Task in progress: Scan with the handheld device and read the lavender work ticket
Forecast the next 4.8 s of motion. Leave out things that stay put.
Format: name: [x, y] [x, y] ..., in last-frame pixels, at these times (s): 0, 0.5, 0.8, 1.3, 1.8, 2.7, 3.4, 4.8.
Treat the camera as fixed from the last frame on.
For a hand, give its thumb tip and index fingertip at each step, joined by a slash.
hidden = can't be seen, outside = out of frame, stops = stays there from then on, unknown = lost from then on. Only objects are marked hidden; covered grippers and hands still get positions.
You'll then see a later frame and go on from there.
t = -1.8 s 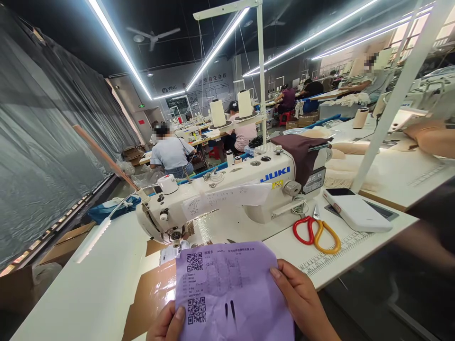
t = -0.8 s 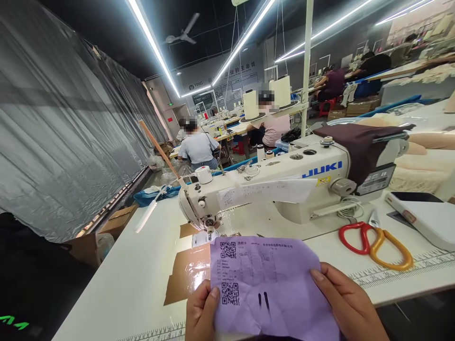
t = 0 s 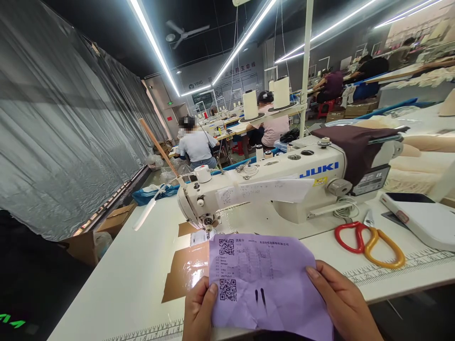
left hand: [217, 282]/[220, 294] [215, 281]/[220, 289] [216, 282]/[220, 291] [215, 282]/[219, 290] [215, 283]/[220, 290] [216, 281]/[220, 295] [214, 282]/[219, 296] [216, 281]/[221, 284]

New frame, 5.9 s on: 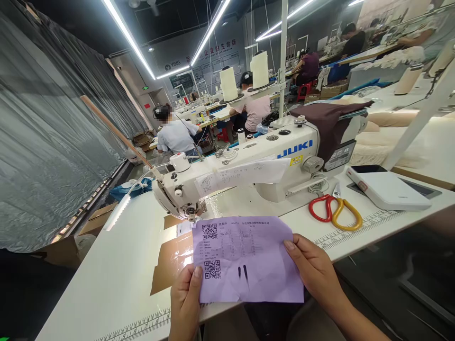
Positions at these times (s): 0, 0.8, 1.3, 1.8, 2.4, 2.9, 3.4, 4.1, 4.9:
right hand: [285, 242]/[284, 251] [284, 243]/[279, 246] [285, 244]/[278, 245] [283, 243]/[277, 245] [284, 243]/[277, 244] [283, 243]/[285, 253] [283, 242]/[283, 248] [284, 241]/[284, 253] [285, 241]/[287, 256]

